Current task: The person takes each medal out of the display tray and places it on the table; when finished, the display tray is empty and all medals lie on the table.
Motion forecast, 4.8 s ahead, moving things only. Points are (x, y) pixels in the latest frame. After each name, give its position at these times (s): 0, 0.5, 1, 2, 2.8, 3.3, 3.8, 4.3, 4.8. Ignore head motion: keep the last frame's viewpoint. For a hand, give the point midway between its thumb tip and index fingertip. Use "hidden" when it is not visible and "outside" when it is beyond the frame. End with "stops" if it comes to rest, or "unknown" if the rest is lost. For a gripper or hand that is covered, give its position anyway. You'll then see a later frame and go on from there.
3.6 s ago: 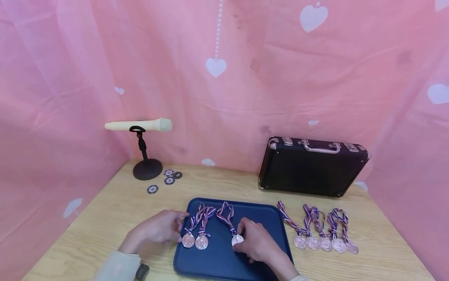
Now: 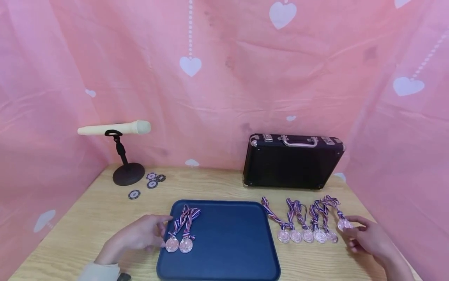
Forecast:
bronze medal with striped ribbon: (344, 225) (345, 232) (345, 235) stops
bronze medal with striped ribbon: (186, 245) (186, 245) (186, 245) (186, 245) (186, 245) (187, 242) (197, 236) (208, 230) (220, 220)
right hand: (353, 224) (352, 232) (351, 234) unknown

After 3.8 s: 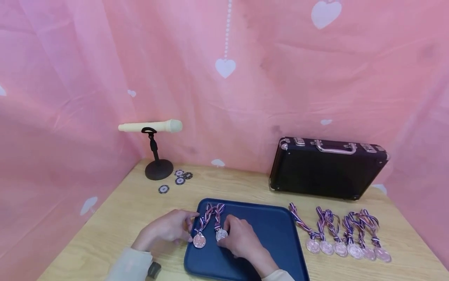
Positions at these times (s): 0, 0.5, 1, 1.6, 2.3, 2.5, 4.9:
bronze medal with striped ribbon: (222, 236) (233, 232) (246, 223) (275, 217) (316, 217) (333, 220) hidden
right hand: (230, 239) (236, 235) (248, 223) (278, 216) (318, 217) (336, 221) unknown

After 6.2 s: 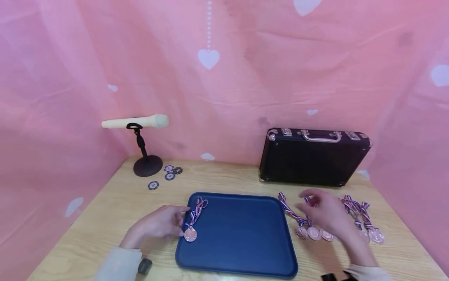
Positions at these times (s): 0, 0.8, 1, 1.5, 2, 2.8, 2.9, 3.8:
bronze medal with striped ribbon: (190, 234) (191, 235) (191, 234) (202, 231) (207, 229) (233, 212) (238, 210) (284, 206)
right hand: (303, 202) (200, 237) (197, 237) (209, 234) (212, 232) (237, 213) (242, 211) (287, 206)

